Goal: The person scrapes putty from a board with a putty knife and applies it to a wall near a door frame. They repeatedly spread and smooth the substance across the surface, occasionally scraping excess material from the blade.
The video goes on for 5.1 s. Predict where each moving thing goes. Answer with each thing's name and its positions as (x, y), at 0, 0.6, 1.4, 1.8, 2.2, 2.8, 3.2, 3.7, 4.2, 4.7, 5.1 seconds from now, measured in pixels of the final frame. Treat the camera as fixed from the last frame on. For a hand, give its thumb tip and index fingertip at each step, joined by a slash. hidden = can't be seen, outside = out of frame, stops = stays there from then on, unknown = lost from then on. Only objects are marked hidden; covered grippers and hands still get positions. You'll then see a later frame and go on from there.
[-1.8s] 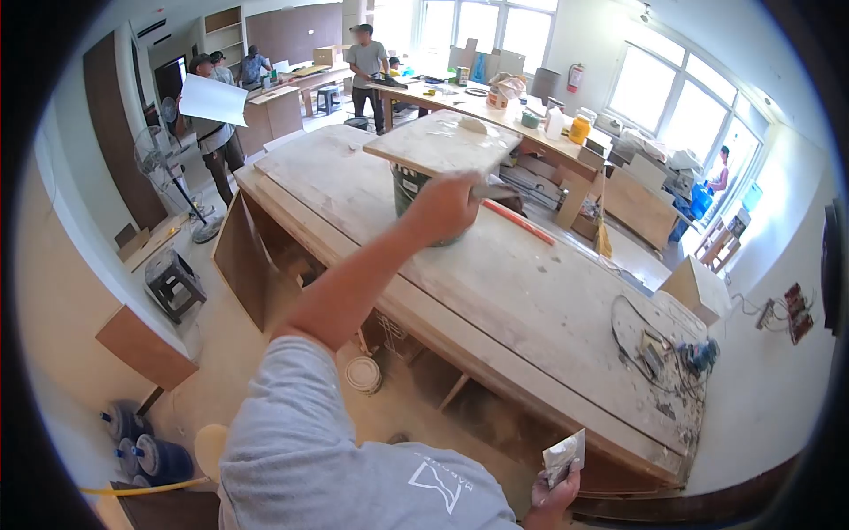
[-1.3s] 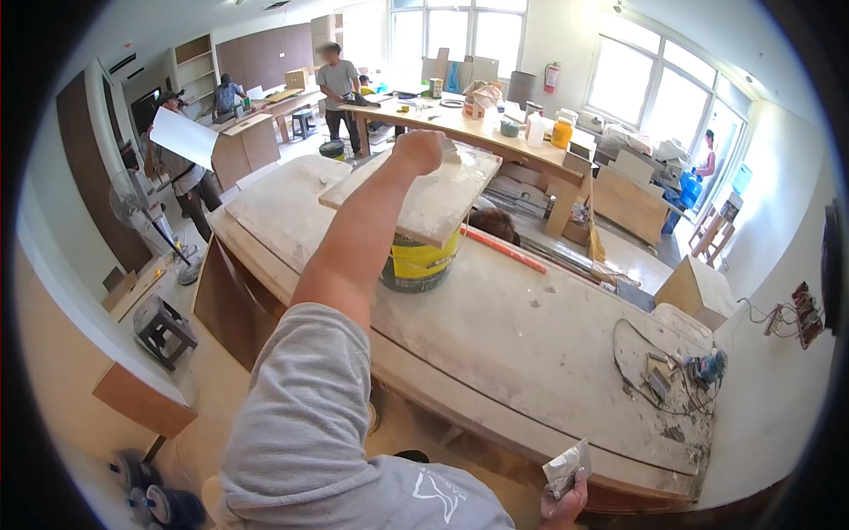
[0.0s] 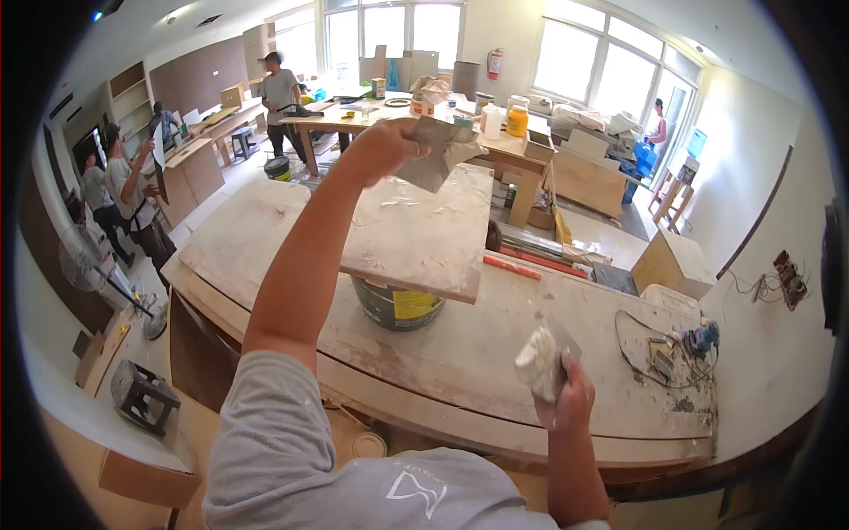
flat steel putty scraper: (435, 152) (556, 410) outside (649, 437) (623, 416) (625, 418) (622, 418) (632, 413) (754, 446) hidden hidden
steel scraper loaded with putty: (548, 360) (561, 434) outside hidden outside (704, 527) outside outside (723, 516) hidden hidden
left hand: (424, 150)/(426, 142) (523, 420)/(558, 414) outside (644, 436)/(642, 435) (622, 406)/(625, 402) (622, 408)/(625, 406) (621, 407)/(622, 405) (632, 406)/(631, 402) (751, 440)/(758, 438) unknown
right hand: (568, 354)/(552, 344) (590, 426)/(573, 413) outside unknown

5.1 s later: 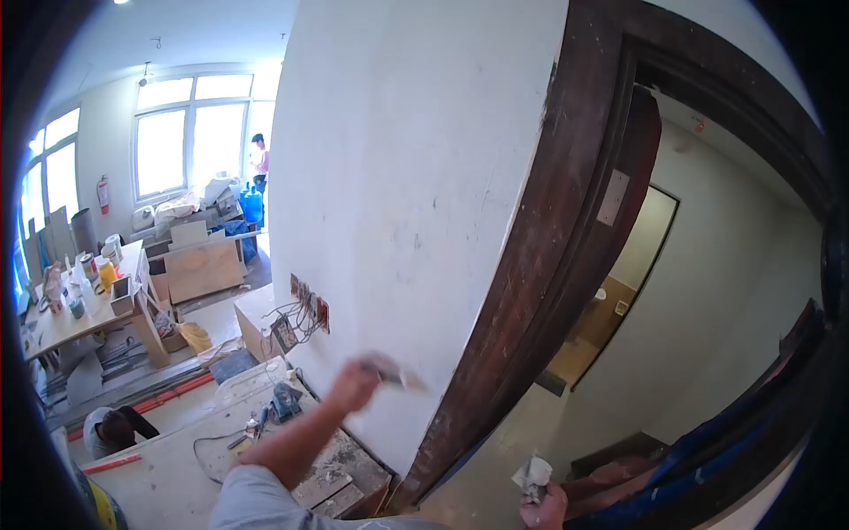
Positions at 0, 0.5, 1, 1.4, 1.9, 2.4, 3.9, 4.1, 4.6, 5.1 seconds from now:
flat steel putty scraper: (395, 375) outside outside outside (509, 73) outside (496, 130) (478, 199) (407, 394) (395, 427)
steel scraper loaded with putty: (533, 477) (522, 490) (522, 495) (516, 495) (506, 496) (498, 501) (486, 505) (483, 503) (462, 482) (430, 450)
left hand: (377, 377)/(390, 372) outside outside outside (486, 90)/(511, 70) (494, 6)/outside (466, 151)/(500, 123) (454, 225)/(486, 198) (378, 398)/(406, 388) (371, 449)/(399, 448)
right hand: (544, 480)/(537, 475) (537, 492)/(528, 490) (538, 501)/(529, 499) (529, 503)/(520, 502) (521, 503)/(512, 502) (516, 504)/(505, 501) (500, 509)/(493, 504) (500, 505)/(491, 499) (482, 482)/(469, 473) (451, 443)/(438, 438)

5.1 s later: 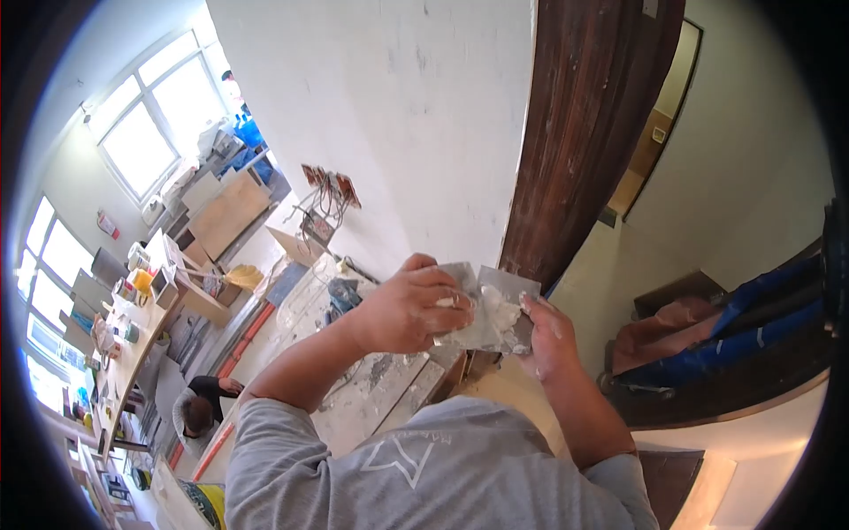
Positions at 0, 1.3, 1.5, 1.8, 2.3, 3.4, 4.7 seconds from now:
flat steel putty scraper: (458, 294) (477, 40) (474, 112) outside hidden (447, 133) (485, 51)
steel scraper loaded with putty: (504, 311) (556, 353) (556, 354) (555, 361) (559, 362) (556, 366) (551, 363)
left hand: (436, 329)/(468, 320) (454, 73)/(485, 35) (460, 145)/(483, 112) (388, 18)/outside unknown
right hand: (527, 298)/(510, 294) (579, 353)/(569, 345) (577, 353)/(567, 346) (576, 357)/(566, 357) (581, 363)/(571, 357) stops

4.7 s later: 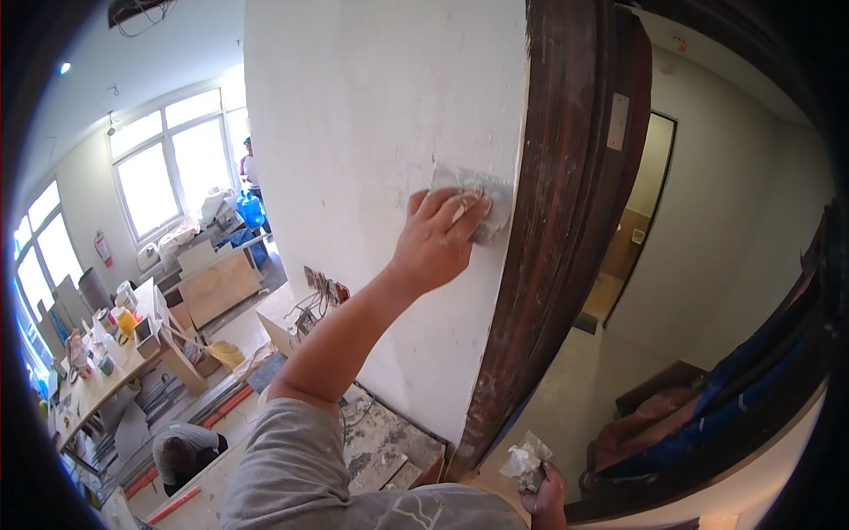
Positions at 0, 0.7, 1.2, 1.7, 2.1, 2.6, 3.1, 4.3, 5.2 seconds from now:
flat steel putty scraper: (475, 203) (450, 351) (439, 428) (383, 396) (396, 398) outside (434, 10) outside (430, 139)
steel scraper loaded with putty: (525, 461) (505, 442) (467, 422) (454, 415) (469, 413) (520, 446) (529, 450) (523, 449) (519, 452)
left hand: (457, 231)/(485, 203) (438, 368)/(454, 351) (416, 448)/(436, 429) (369, 410)/(387, 401) (377, 406)/(398, 406) outside (405, 29)/(428, 7) (386, 4)/outside (408, 168)/(427, 135)
right hand: (548, 461)/(538, 455) (527, 439)/(511, 430) (483, 413)/(466, 407) (476, 404)/(458, 400) (490, 405)/(477, 398) (542, 447)/(531, 448) (547, 453)/(537, 457) (546, 452)/(534, 453) (540, 453)/(532, 455)

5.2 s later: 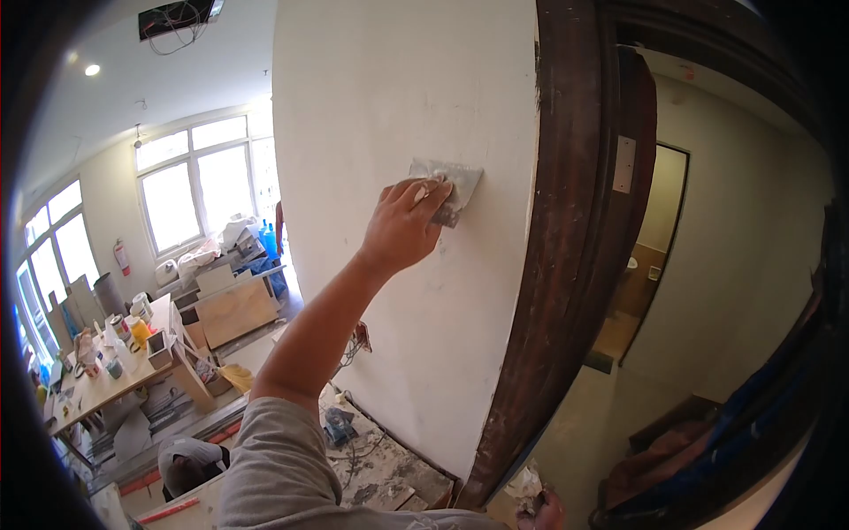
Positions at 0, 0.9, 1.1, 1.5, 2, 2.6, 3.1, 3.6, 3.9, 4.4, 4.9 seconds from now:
flat steel putty scraper: (448, 188) (426, 128) (408, 153) (434, 171) (362, 174) (333, 213) (382, 216) (452, 221) (424, 57) (476, 41) (447, 292)
left hand: (428, 215)/(446, 185) (396, 121)/(411, 114) (386, 139)/(394, 137) (406, 154)/(412, 158) (346, 158)/(354, 143) (319, 206)/(318, 203) (429, 9)/outside (429, 246)/(450, 221) (403, 80)/(420, 57) (441, 60)/(461, 37) (422, 308)/(439, 284)
right hand: (546, 488)/(538, 490) (547, 495)/(538, 495) (549, 495)/(540, 495) (545, 495)/(537, 493) (531, 509)/(539, 497) (530, 503)/(533, 497) (546, 490)/(540, 491) (547, 493)/(540, 495) (526, 504)/(536, 495) (540, 504)/(544, 496) (553, 470)/(539, 465)

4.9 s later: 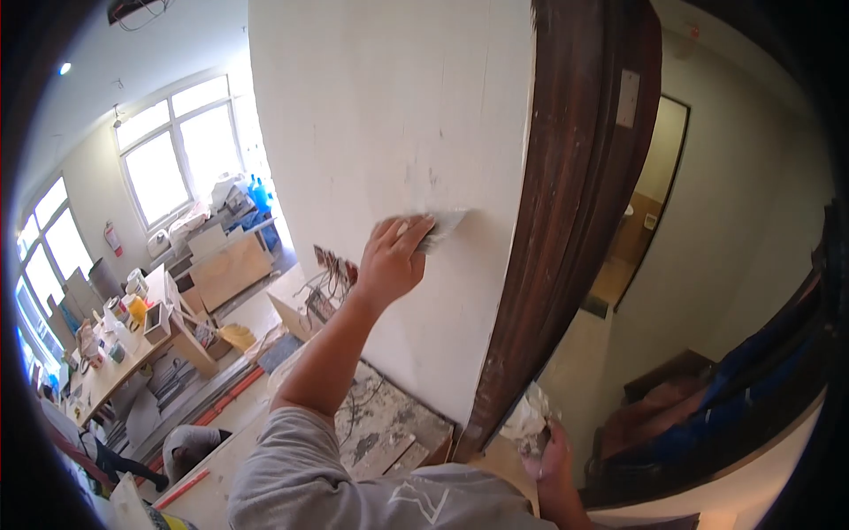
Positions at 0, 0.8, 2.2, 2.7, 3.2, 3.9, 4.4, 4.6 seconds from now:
flat steel putty scraper: (439, 228) (414, 376) (436, 257) outside (469, 9) (446, 312) outside hidden
steel scraper loaded with putty: (528, 419) (482, 396) (551, 436) (540, 434) (548, 447) (540, 441) stops
left hand: (414, 246)/(431, 220) (398, 384)/(414, 378) (423, 276)/(438, 253) outside (431, 26)/outside (435, 327)/(445, 310) outside outside
right hand: (552, 418)/(538, 412) (505, 385)/(487, 384) (571, 439)/(563, 434) (557, 439)/(551, 438) (565, 452)/(555, 453) (560, 442)/(554, 438) (548, 451)/(548, 443) (551, 452)/(550, 442)

